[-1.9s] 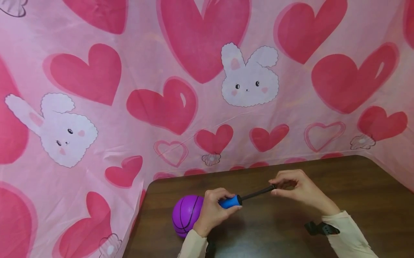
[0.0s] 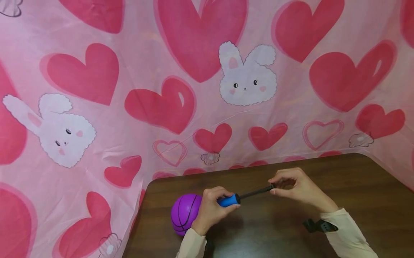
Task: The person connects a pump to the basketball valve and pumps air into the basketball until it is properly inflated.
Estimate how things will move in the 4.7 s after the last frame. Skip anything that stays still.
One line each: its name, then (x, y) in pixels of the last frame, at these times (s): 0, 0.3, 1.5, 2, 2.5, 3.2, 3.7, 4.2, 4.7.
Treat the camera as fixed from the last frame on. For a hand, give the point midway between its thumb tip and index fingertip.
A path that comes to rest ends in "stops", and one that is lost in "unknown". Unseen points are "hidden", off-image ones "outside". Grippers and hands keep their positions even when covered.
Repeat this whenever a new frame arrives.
small purple basketball: (188, 214) (188, 214) (188, 214) (188, 214) (188, 214) (188, 214) (188, 214) (198, 209) (211, 208)
blue hand pump with black handle: (226, 202) (224, 202) (225, 201) (223, 201) (224, 201) (223, 199) (224, 199) (233, 195) (243, 191)
left hand: (238, 204) (236, 203) (236, 203) (234, 202) (235, 202) (234, 201) (223, 191) (217, 189) (218, 190)
right hand: (271, 190) (264, 190) (247, 197) (266, 189) (261, 189) (238, 197) (240, 196) (248, 190) (258, 183)

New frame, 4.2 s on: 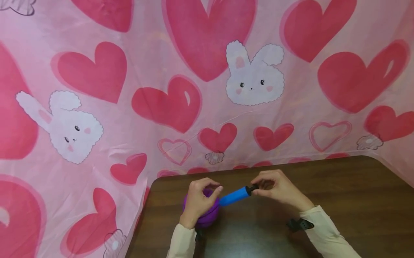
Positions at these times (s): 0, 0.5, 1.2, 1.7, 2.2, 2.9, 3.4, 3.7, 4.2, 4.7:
small purple basketball: (202, 209) (215, 208) (211, 209) (209, 210) (208, 210) stops
blue hand pump with black handle: (237, 195) (248, 192) (246, 194) (245, 199) (243, 202) (239, 202) stops
left hand: (221, 189) (222, 190) (213, 195) (210, 195) (207, 196) stops
right hand: (253, 190) (263, 184) (265, 191) (263, 201) (260, 206) (258, 202) (247, 195) (236, 197) (225, 204) (221, 208)

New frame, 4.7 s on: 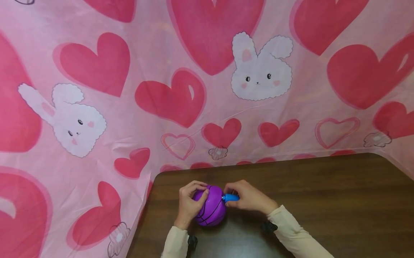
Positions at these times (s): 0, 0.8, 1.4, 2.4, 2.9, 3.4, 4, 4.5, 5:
small purple basketball: (209, 206) (210, 207) (213, 208) (212, 207) (214, 208) (214, 208) (213, 207) (221, 207) (224, 208)
blue hand pump with black handle: (240, 199) (241, 198) (245, 200) (247, 200) (251, 201) (260, 202) (278, 196) (273, 198) (272, 201)
left hand: (208, 192) (213, 197) (222, 202) (223, 204) (224, 205) (222, 205) (221, 202) (226, 203) (228, 205)
right hand: (225, 203) (228, 205) (232, 206) (234, 206) (238, 207) (250, 206) (266, 200) (262, 203) (261, 206)

